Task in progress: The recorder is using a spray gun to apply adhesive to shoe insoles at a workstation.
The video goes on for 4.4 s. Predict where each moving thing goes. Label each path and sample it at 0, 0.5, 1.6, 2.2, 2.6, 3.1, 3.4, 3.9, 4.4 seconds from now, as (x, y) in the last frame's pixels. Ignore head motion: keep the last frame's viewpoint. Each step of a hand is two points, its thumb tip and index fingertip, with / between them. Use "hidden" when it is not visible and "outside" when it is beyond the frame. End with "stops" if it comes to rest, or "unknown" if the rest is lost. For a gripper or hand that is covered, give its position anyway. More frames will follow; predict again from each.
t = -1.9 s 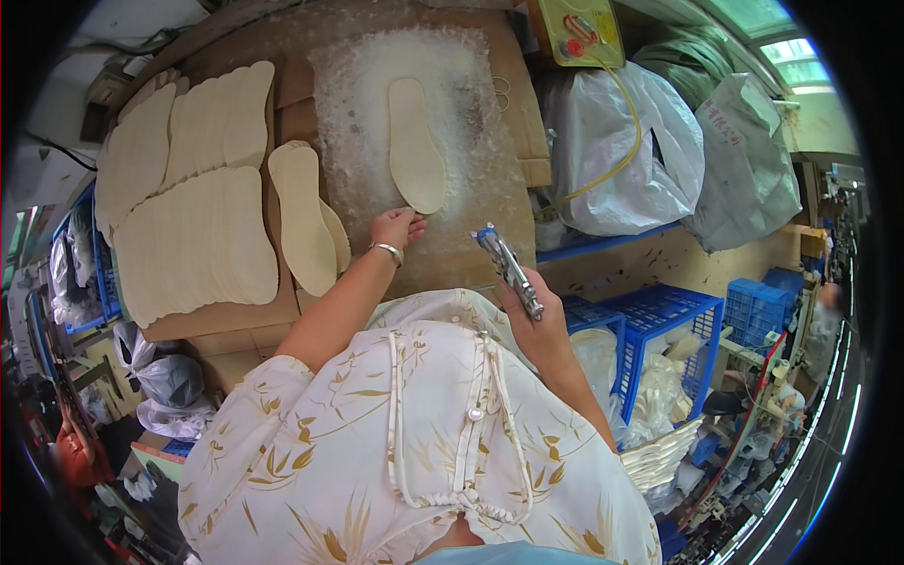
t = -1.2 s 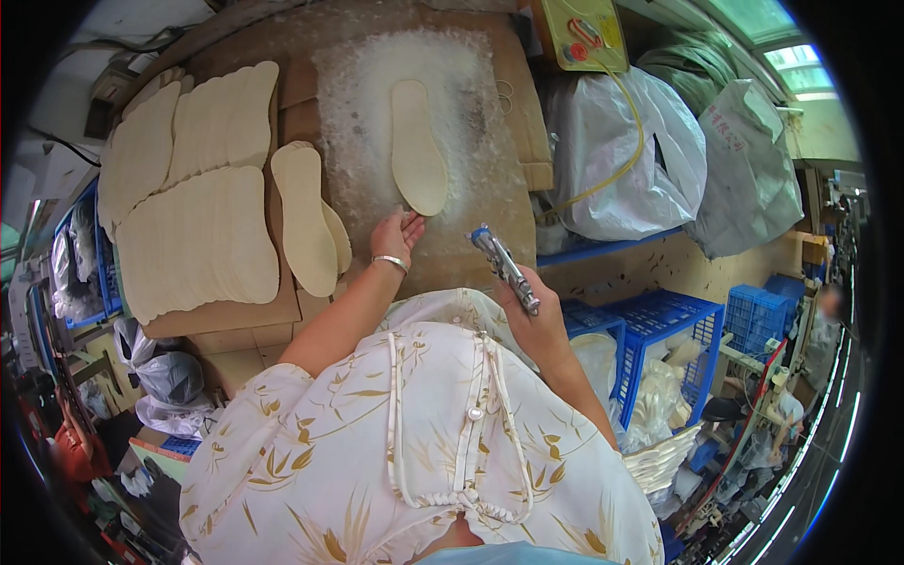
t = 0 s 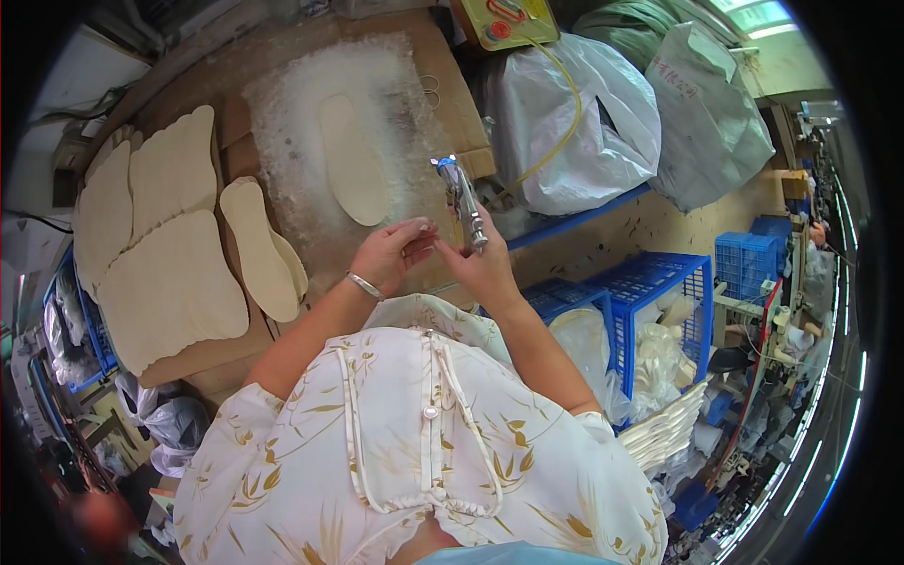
metal spray gun with blue nozzle: (463, 201) (488, 194) (511, 179) (523, 185) (552, 185) (507, 201) (476, 189) (477, 207) (475, 198)
beige shoe insole: (352, 161) (352, 161) (352, 161) (352, 159) (352, 151) (236, 130) (131, 168) (124, 192) (120, 197)
left hand: (415, 224)/(429, 223) (417, 227)/(434, 223) (355, 215)/(355, 215) (357, 214)/(356, 213) (363, 194)/(359, 195) (237, 183)/(236, 180) (136, 217)/(135, 214) (128, 231)/(128, 229) (118, 258)/(118, 260)
right hand: (442, 246)/(468, 197) (461, 240)/(503, 197) (486, 220)/(490, 207) (503, 231)/(521, 192) (533, 241)/(576, 219) (510, 223)/(507, 220) (477, 212)/(480, 214) (476, 232)/(469, 231) (470, 226)/(467, 206)

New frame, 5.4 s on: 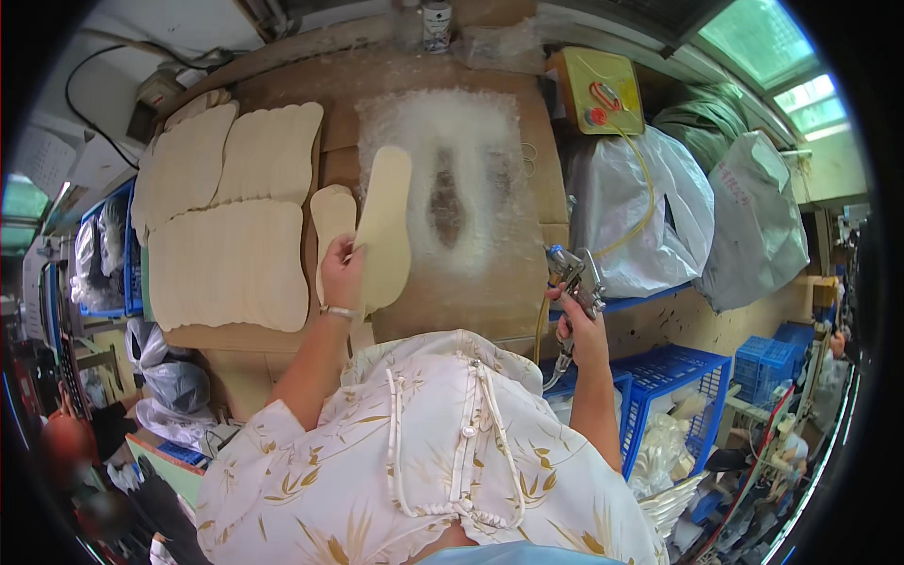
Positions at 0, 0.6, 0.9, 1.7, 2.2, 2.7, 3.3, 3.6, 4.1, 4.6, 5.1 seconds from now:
metal spray gun with blue nozzle: (576, 280) (594, 309) (517, 246) (514, 235) (514, 245) (510, 249) (512, 250) (516, 247) (518, 254) (515, 265) (509, 283)
beige shoe insole: (383, 230) (444, 189) stops
left hand: (364, 249)/(359, 237) (430, 224)/(423, 224) (439, 239)/(438, 244) (444, 246)/(440, 248) stops
right hand: (566, 297)/(561, 288) (579, 327)/(576, 316) (506, 269)/(510, 259) (501, 252)/(508, 255) (503, 264)/(509, 266) (501, 268)/(508, 270) (505, 265)/(511, 271) (506, 264)/(513, 268) (507, 272)/(514, 275) (507, 283)/(514, 284) (504, 304)/(512, 301)

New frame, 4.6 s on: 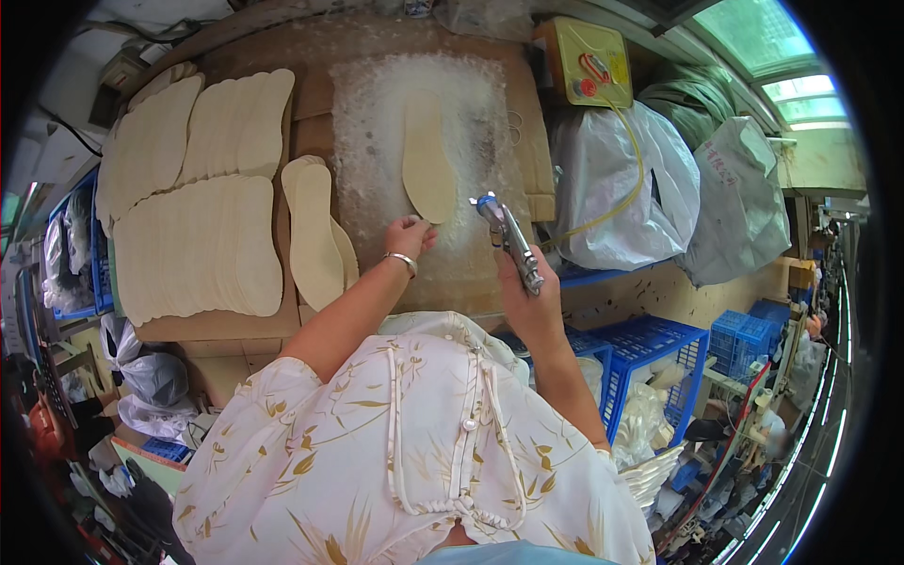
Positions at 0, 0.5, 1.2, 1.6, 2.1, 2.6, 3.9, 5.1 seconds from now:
metal spray gun with blue nozzle: (508, 239) (502, 258) (511, 277) (504, 296) (516, 301) (518, 305) (535, 291) (486, 265)
beige shoe insole: (428, 158) (427, 157) (428, 156) (428, 156) (427, 157) (426, 156) (423, 157) (183, 123)
left hand: (427, 220)/(421, 220) (425, 221)/(422, 221) (428, 223)/(424, 218) (427, 223)/(423, 218) (423, 227)/(420, 219) (421, 229)/(417, 222) (419, 211)/(420, 213) (170, 161)/(173, 159)
right hand: (500, 258)/(507, 259) (498, 281)/(504, 277) (504, 300)/(512, 296) (498, 319)/(507, 313) (509, 321)/(517, 317) (512, 326)/(519, 323) (526, 314)/(529, 300) (482, 285)/(480, 289)

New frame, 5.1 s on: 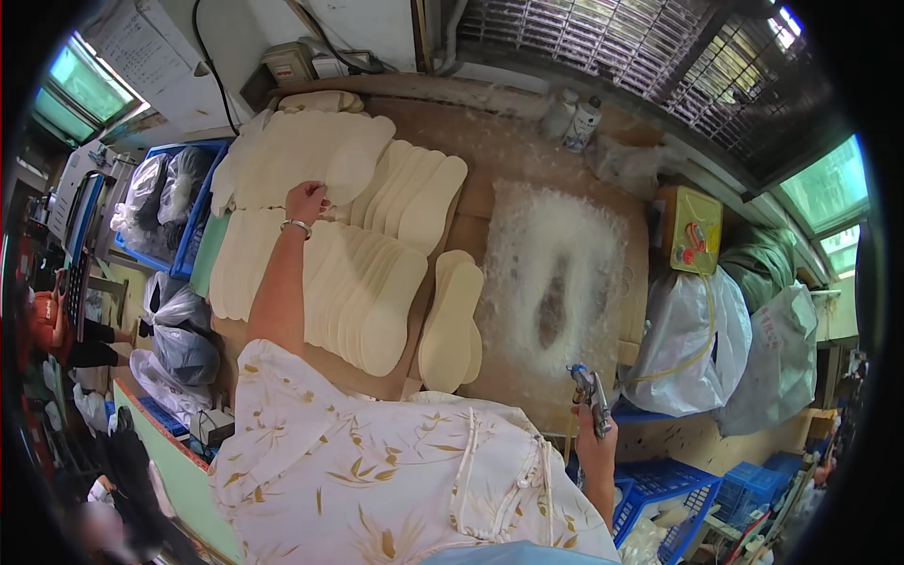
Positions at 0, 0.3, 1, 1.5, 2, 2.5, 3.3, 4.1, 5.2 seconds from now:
metal spray gun with blue nozzle: (590, 395) (587, 398) (592, 398) (611, 406) (620, 400) (614, 357) (617, 371) (614, 376) (606, 400)
beige shoe insole: (451, 325) (451, 325) (454, 326) (533, 297) (548, 291) stops
left hand: (323, 186)/(324, 185) (317, 202)/(318, 203) (450, 358)/(427, 324) (512, 303)/(508, 288) (531, 334)/(526, 333) (532, 339)/(530, 341) stops
right hand: (584, 410)/(579, 412) (580, 410)/(574, 412) (585, 413)/(583, 409) (605, 419)/(601, 416) (614, 416)/(613, 407) (607, 370)/(609, 371) (607, 384)/(608, 383) (606, 389)/(607, 390) (597, 417)/(602, 413)

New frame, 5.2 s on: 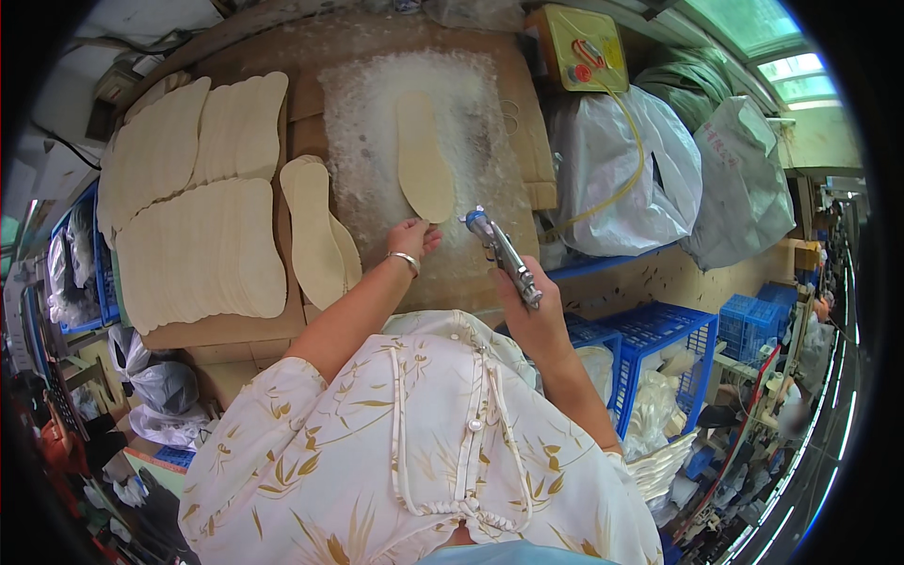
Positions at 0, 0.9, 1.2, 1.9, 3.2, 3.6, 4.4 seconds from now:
metal spray gun with blue nozzle: (503, 254) (504, 278) (510, 284) (514, 294) (519, 271) (517, 261) (500, 253)
beige shoe insole: (424, 158) (423, 157) (423, 157) (423, 157) (423, 157) (420, 156) (273, 100)
left hand: (426, 220)/(427, 222) (422, 223)/(426, 224) (420, 228)/(423, 222) (418, 233)/(421, 223) (420, 229)/(423, 223) (423, 218)/(424, 217) (241, 147)/(244, 140)
right hand: (497, 278)/(505, 272) (498, 303)/(508, 296) (501, 309)/(511, 303) (505, 315)/(516, 310) (510, 293)/(520, 290) (509, 288)/(513, 276) (496, 273)/(498, 274)

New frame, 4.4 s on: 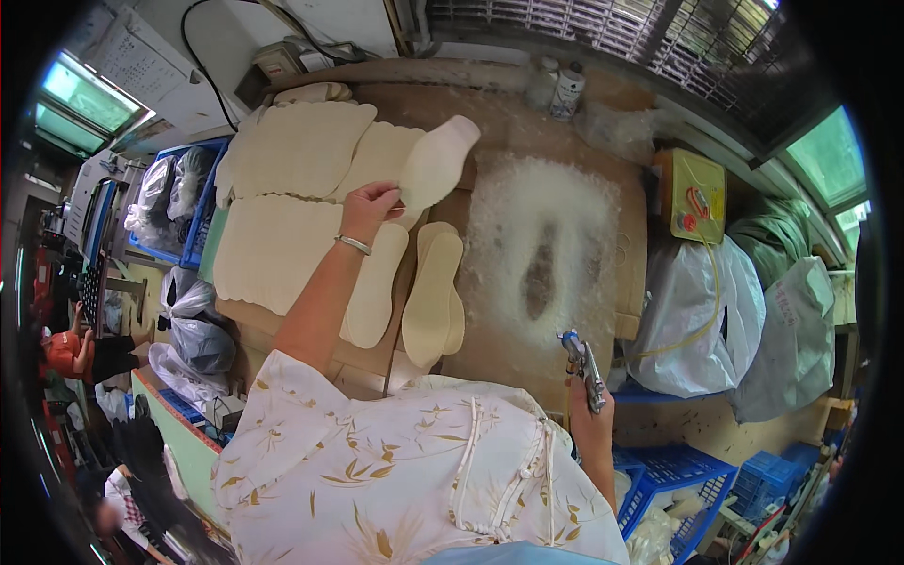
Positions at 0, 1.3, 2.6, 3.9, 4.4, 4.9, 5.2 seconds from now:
metal spray gun with blue nozzle: (585, 367) (562, 362) (597, 387) (597, 339) (594, 345) stops
beige shoe insole: (436, 164) (352, 153) stops
beige shoe insole: (431, 298) (430, 298) (537, 267) stops
left hand: (397, 193)/(400, 188) (418, 333)/(402, 315) (515, 277)/(511, 279) (524, 315)/(524, 320) stops
right hand: (576, 383)/(576, 384) (557, 377)/(559, 369) (590, 401)/(591, 393) (585, 350)/(589, 355) (582, 358)/(588, 356) (579, 365)/(586, 365) (581, 364)/(587, 365)

